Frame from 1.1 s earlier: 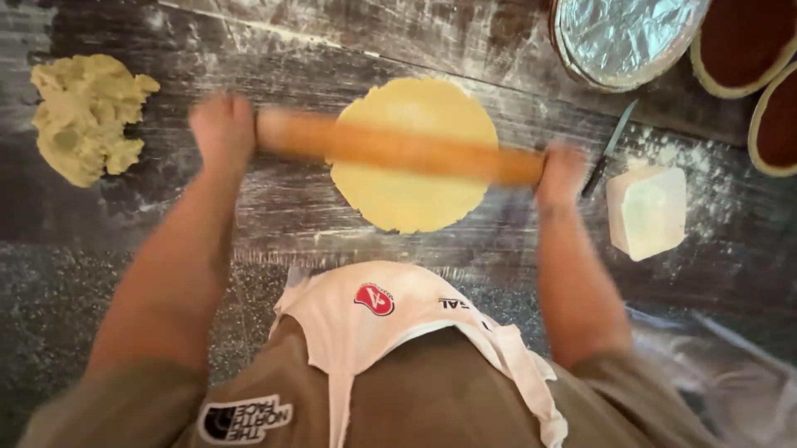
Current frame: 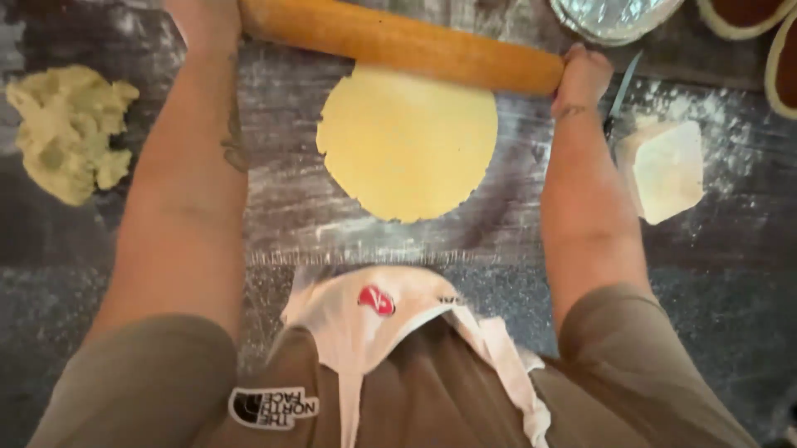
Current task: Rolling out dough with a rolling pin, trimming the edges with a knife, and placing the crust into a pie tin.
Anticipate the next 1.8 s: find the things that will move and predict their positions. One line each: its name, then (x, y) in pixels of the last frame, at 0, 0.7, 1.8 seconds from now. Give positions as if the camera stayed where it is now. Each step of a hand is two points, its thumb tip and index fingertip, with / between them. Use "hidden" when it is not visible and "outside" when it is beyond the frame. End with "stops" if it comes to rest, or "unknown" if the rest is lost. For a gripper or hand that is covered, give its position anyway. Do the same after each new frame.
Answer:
wooden rolling pin: (401, 45) (387, 157) (517, 150)
left hand: (217, 26)/(215, 43) (222, 115)/(222, 133) (369, 55)/(352, 29)
right hand: (573, 49)/(573, 61) (534, 156)/(540, 165) (513, 219)/(547, 190)

